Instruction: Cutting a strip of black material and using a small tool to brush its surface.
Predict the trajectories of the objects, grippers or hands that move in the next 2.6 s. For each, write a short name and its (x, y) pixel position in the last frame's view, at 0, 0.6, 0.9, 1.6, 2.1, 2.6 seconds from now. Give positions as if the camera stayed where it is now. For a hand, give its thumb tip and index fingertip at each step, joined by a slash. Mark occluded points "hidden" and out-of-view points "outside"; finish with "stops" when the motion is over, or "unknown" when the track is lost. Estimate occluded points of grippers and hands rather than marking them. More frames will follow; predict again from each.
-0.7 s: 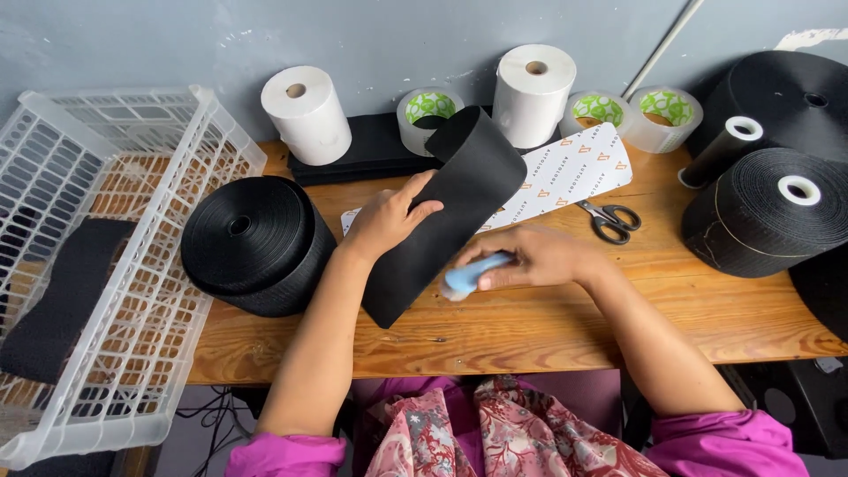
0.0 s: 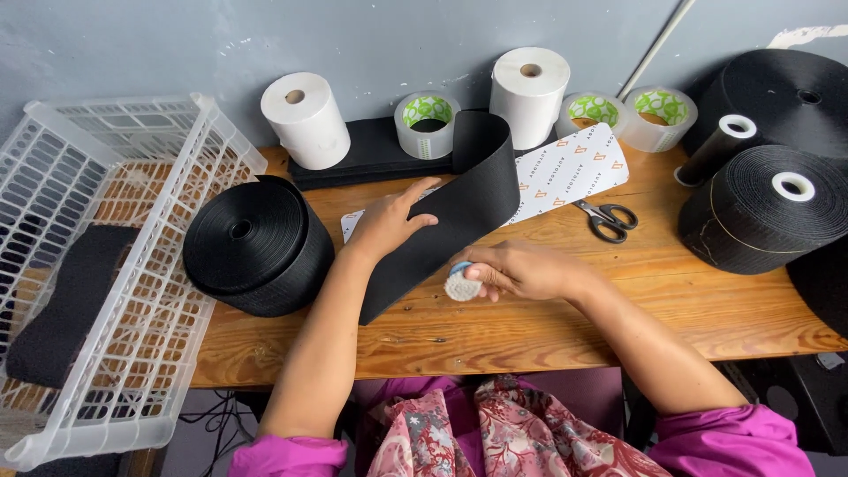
small light blue brush: (465, 280) (458, 355) (445, 315) (447, 255) (457, 272) (478, 256)
left hand: (436, 218)/(436, 179) (432, 209)/(432, 186) (426, 205)/(438, 183) (426, 223)/(462, 190) (419, 229)/(464, 197) (410, 226)/(453, 190)
right hand: (469, 273)/(459, 274) (458, 370)/(436, 346) (453, 321)/(423, 292) (451, 259)/(449, 242) (458, 275)/(457, 261) (482, 269)/(473, 256)

